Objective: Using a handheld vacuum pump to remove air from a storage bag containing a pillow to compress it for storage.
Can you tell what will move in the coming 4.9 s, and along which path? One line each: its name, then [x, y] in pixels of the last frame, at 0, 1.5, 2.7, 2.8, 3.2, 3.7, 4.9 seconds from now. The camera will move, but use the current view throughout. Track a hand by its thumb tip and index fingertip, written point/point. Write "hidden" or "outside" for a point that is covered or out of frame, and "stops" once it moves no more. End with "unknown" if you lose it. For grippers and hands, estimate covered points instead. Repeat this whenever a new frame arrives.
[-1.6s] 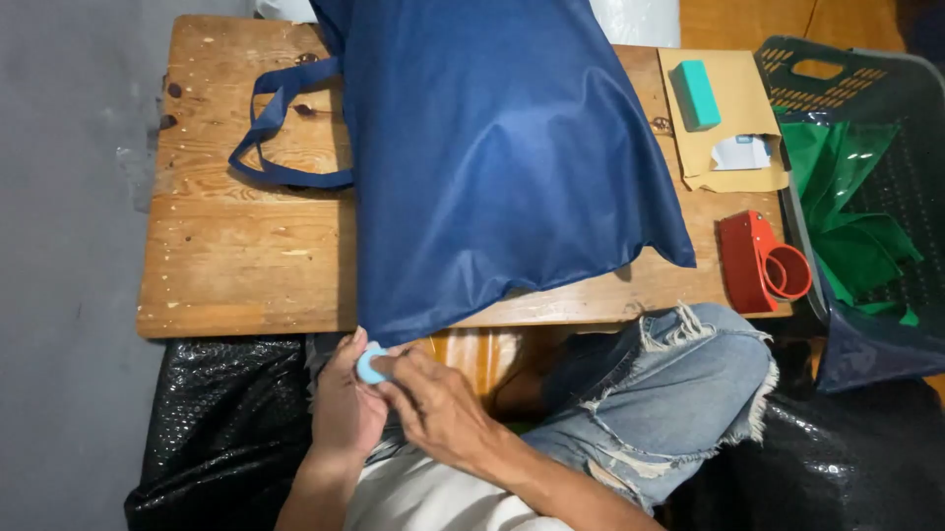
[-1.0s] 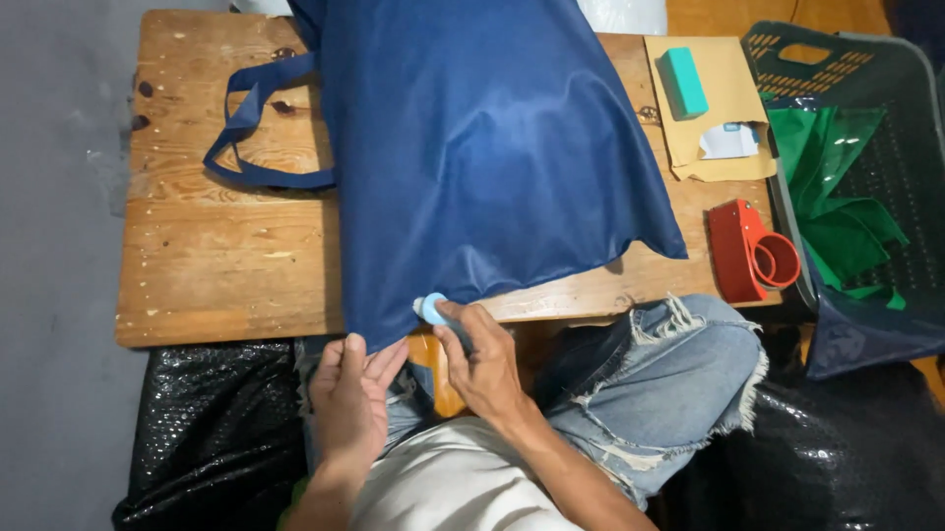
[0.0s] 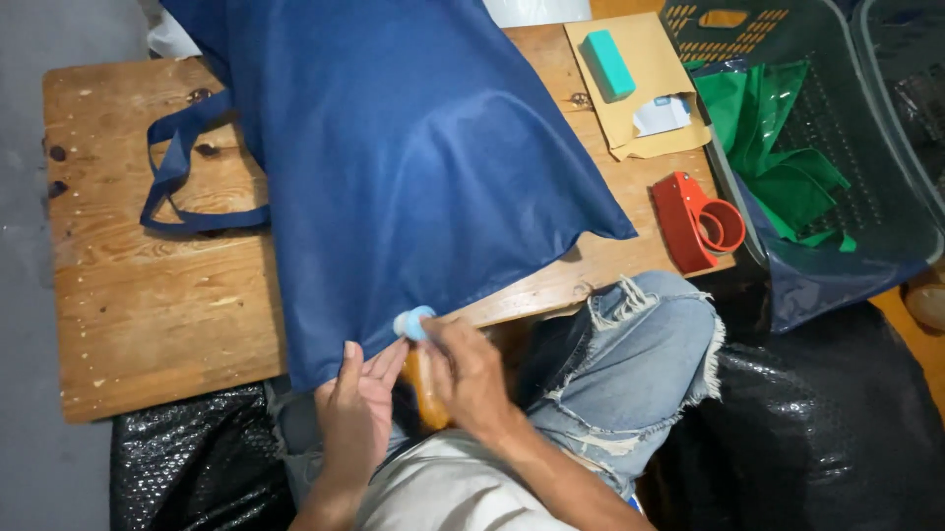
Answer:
navy blue fabric bag with pillow inside: [399, 142] [364, 146] [362, 148] [360, 149] [374, 141] [388, 139] [406, 135]
small light blue handheld brush-like tool: [422, 326] [415, 328] [477, 312] [511, 303] [544, 296] [572, 291] [594, 300]
left hand: [346, 348]/[394, 354] [374, 321]/[400, 324] [435, 298]/[469, 306] [437, 304]/[463, 314] [444, 302]/[481, 309] [504, 292]/[527, 300] [535, 284]/[550, 298]
right hand: [431, 348]/[423, 324] [422, 352]/[412, 332] [481, 339]/[473, 312] [518, 332]/[514, 299] [545, 316]/[548, 289] [569, 315]/[574, 288] [591, 322]/[599, 292]

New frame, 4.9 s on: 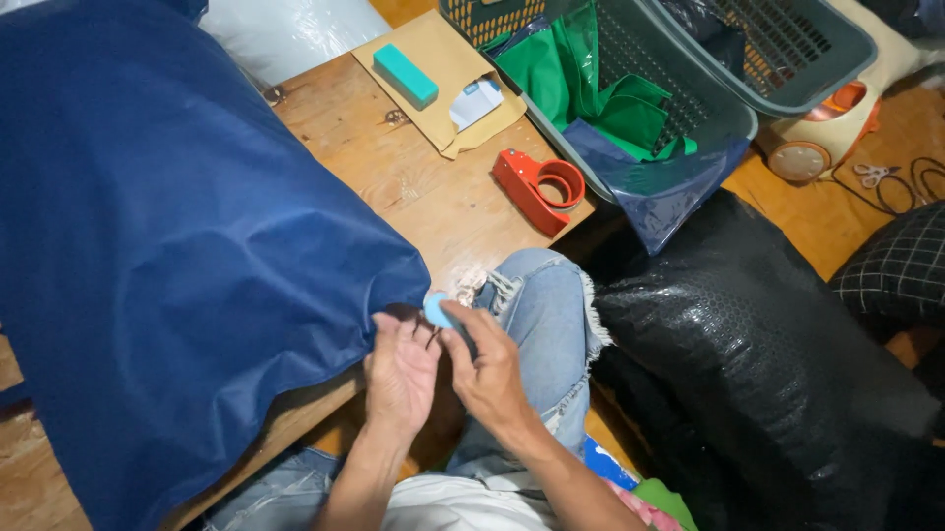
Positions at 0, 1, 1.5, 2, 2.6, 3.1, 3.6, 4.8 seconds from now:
navy blue fabric bag with pillow inside: [162, 239] [162, 243] [176, 265] [179, 247] [182, 220] [192, 183] [193, 210] [189, 212]
small light blue handheld brush-like tool: [442, 314] [439, 316] [473, 299] [468, 277] [312, 323] [329, 359] [287, 391] [276, 434]
left hand: [382, 321]/[403, 327] [400, 312]/[415, 308] [345, 446]/[369, 472] unknown
right hand: [447, 336]/[443, 305] [447, 328]/[443, 301] [467, 316]/[483, 276] [445, 297]/[461, 259] [250, 343]/[317, 309] [319, 388]/[334, 342] [303, 413]/[291, 385] [303, 444]/[282, 425]

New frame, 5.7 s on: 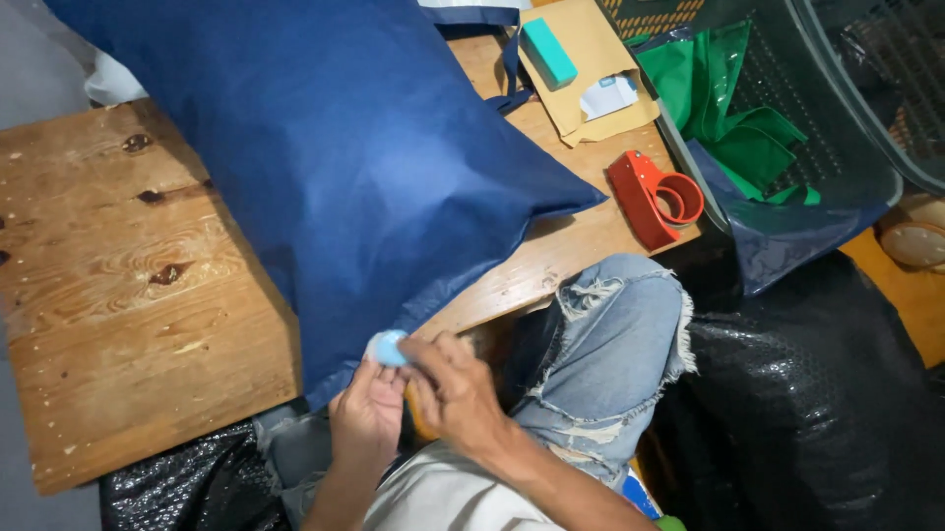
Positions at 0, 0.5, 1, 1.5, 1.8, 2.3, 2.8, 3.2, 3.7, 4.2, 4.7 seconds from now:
navy blue fabric bag with pillow inside: [340, 136] [323, 148] [314, 154] [318, 151] [317, 155] [315, 159] [318, 159] [309, 161] [309, 160] [320, 158] [328, 151]
small light blue handheld brush-like tool: [394, 351] [453, 312] [432, 325] [476, 304] [423, 333] [479, 307] [495, 296] [517, 294] [493, 300] [498, 302] [503, 301]
left hand: [374, 361]/[394, 351] [348, 370]/[366, 392] [364, 354]/[387, 360] [360, 354]/[378, 373] [393, 331]/[428, 328] [386, 340]/[401, 358] [406, 321]/[432, 339] [390, 323]/[408, 338] [430, 311]/[459, 321] [457, 299]/[469, 300] [463, 293]/[477, 302]
right hand: [415, 369]/[403, 344] [461, 335]/[457, 310] [440, 348]/[435, 322] [476, 324]/[475, 300] [438, 352]/[431, 329] [482, 327]/[482, 304] [493, 319]/[495, 295] [513, 313]/[518, 289] [500, 320]/[501, 296] [499, 323]/[502, 298] [507, 321]/[512, 296]

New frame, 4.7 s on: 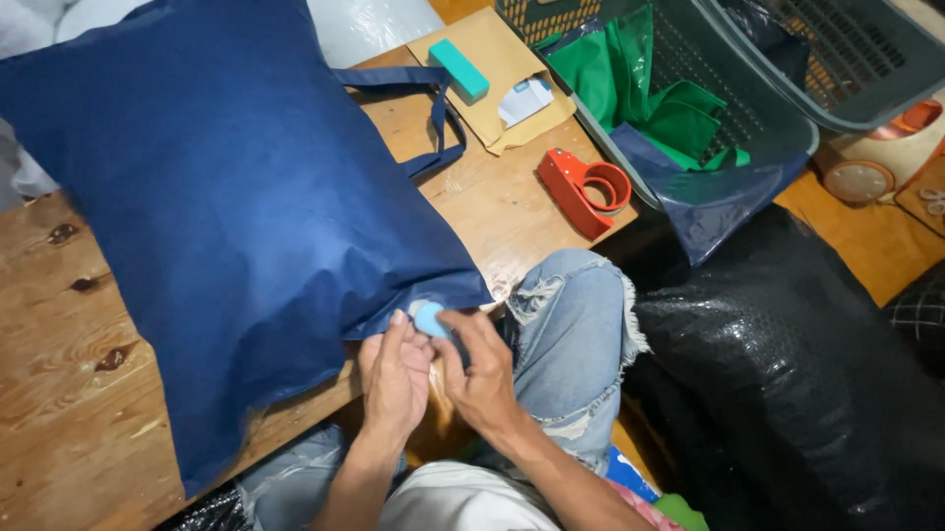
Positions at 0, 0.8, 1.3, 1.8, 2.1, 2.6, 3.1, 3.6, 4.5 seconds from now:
navy blue fabric bag with pillow inside: [229, 209] [242, 212] [236, 213] [238, 212] [238, 214] [220, 223] [205, 236] [180, 250] [176, 267]
small light blue handheld brush-like tool: [433, 322] [473, 313] [488, 308] [480, 317] [472, 314] [499, 304] [484, 308] [407, 288] [307, 301]
left hand: [398, 320]/[414, 325] [403, 314]/[435, 317] [409, 308]/[437, 311] [400, 315]/[425, 325] [405, 314]/[438, 314] [386, 352]/[388, 365] [182, 465]/[185, 457] [103, 482]/[36, 463] [178, 470]/[158, 460]
right hand: [441, 341]/[440, 315] [476, 332]/[477, 307] [486, 325]/[490, 302] [492, 334]/[493, 309] [489, 331]/[490, 306] [496, 321]/[505, 290] [462, 320]/[466, 304] [394, 306]/[396, 292] [321, 319]/[303, 308]

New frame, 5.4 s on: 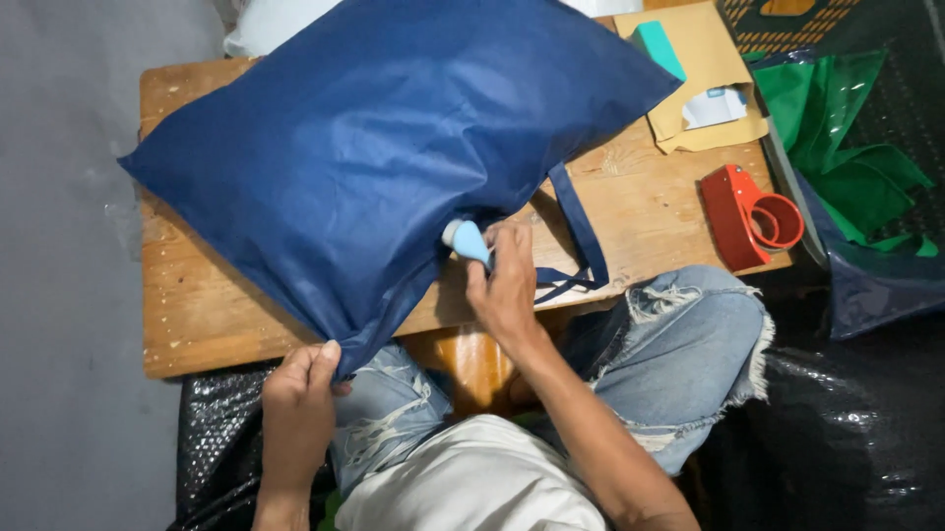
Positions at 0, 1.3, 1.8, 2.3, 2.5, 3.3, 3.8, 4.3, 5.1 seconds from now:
navy blue fabric bag with pillow inside: [384, 148] [387, 145] [393, 153] [384, 146] [388, 147] [394, 148] [401, 143] [409, 139] [397, 138]
small light blue handheld brush-like tool: [471, 243] [401, 336] [378, 348] [391, 297] [369, 332] [364, 326] [396, 290] [447, 280] [490, 230]
left hand: [332, 351]/[349, 363] [340, 347]/[359, 351] [320, 360]/[331, 367] [332, 359]/[335, 380] [328, 340]/[325, 371] [309, 306]/[302, 329] [414, 295]/[361, 249] [392, 238]/[361, 216] [385, 219]/[375, 206]
right hand: [480, 260]/[477, 251] [396, 351]/[396, 321] [378, 354]/[378, 336] [389, 311]/[391, 289] [375, 342]/[375, 318] [380, 332]/[377, 315] [402, 299]/[402, 283] [416, 289]/[452, 252] [468, 238]/[481, 232]

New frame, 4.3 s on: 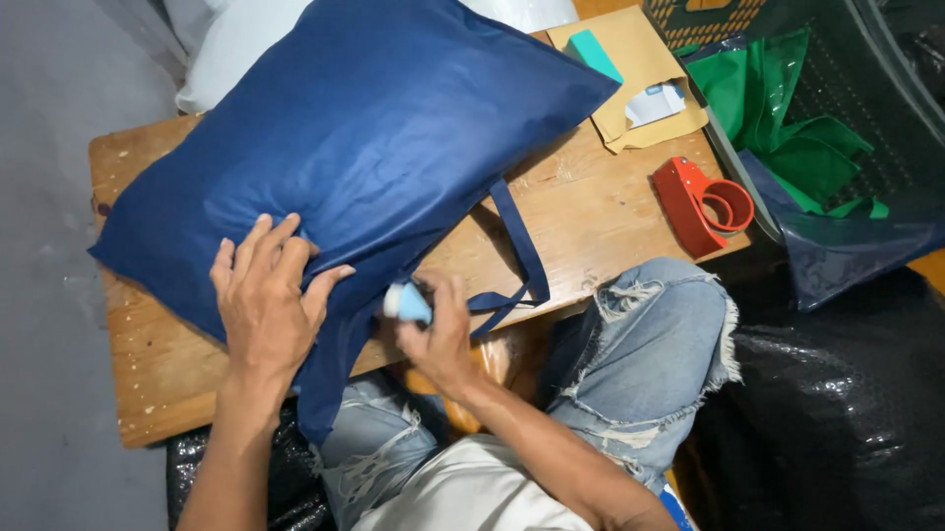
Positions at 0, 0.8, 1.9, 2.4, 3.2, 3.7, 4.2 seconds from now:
small light blue handheld brush-like tool: [411, 304] [443, 249] [353, 312] [338, 304] [433, 270] [390, 343] [357, 294]
left hand: [346, 272]/[312, 256] [339, 253]/[326, 243] [343, 281]/[355, 222] [333, 273]/[356, 226] [392, 284]/[357, 231] [379, 218]/[370, 220] [375, 213]/[367, 218]
right hand: [381, 317]/[411, 276] [423, 260]/[434, 252] [369, 322]/[371, 302] [349, 318]/[357, 311] [422, 284]/[427, 284] [375, 361]/[395, 308] [365, 307]/[369, 286]

